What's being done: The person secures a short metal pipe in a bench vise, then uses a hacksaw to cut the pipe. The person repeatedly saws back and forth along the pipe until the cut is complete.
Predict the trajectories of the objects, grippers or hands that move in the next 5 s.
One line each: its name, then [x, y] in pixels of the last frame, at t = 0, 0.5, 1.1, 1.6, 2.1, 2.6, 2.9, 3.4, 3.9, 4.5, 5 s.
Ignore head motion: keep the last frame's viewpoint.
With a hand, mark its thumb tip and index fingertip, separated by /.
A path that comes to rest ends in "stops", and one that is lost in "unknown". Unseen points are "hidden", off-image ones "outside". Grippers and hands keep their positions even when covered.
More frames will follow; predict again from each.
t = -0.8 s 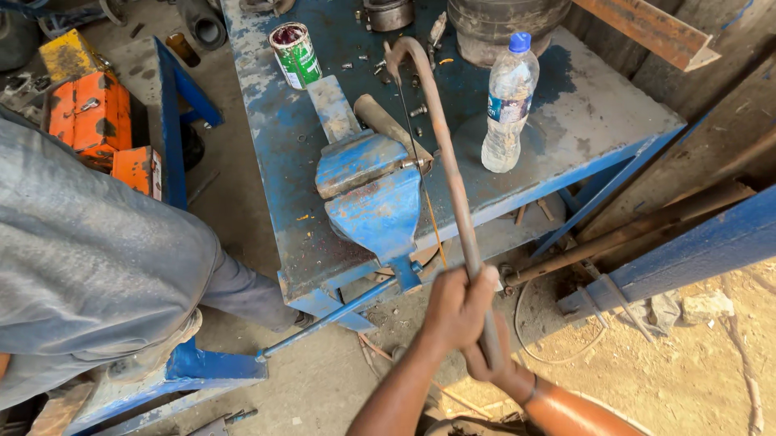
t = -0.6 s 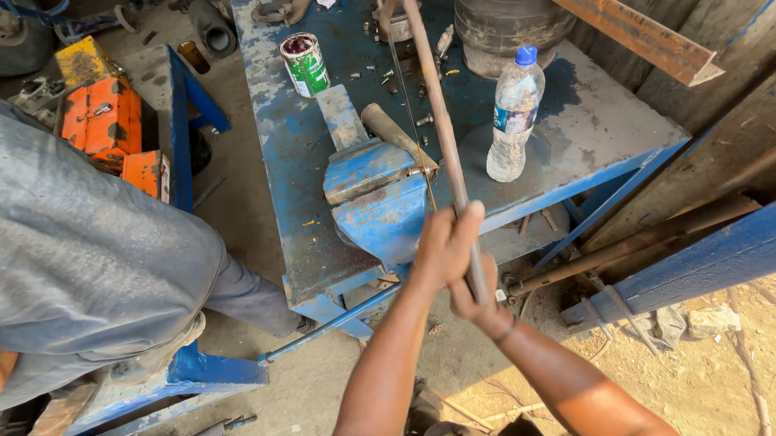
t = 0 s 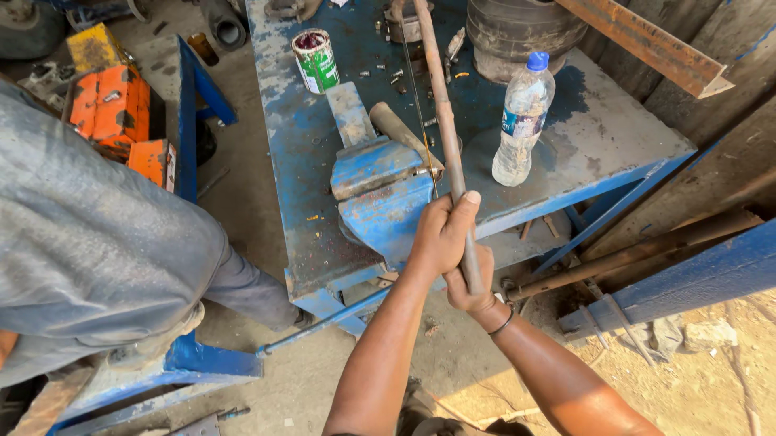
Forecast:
rusty metal hacksaw: [445, 116] [444, 93] [457, 136] [455, 113] [446, 96] [459, 123] [473, 183] [479, 194] [475, 199] [475, 185] [480, 199]
left hand: [474, 204]/[470, 231] [475, 184]/[473, 213] [487, 231]/[479, 254] [485, 206]/[477, 231] [482, 191]/[476, 218] [486, 215]/[477, 235] [504, 261]/[490, 285] [505, 272]/[493, 296] [504, 276]/[493, 300] [500, 263]/[491, 290] [507, 279]/[498, 304]
right hand: [440, 263]/[445, 246] [444, 252]/[450, 223] [448, 288]/[451, 267] [446, 266]/[449, 249] [448, 252]/[449, 234] [447, 266]/[450, 242] [461, 314]/[462, 287] [459, 302]/[466, 279] [467, 325]/[470, 298] [488, 296]/[475, 288] [480, 330]/[480, 309]

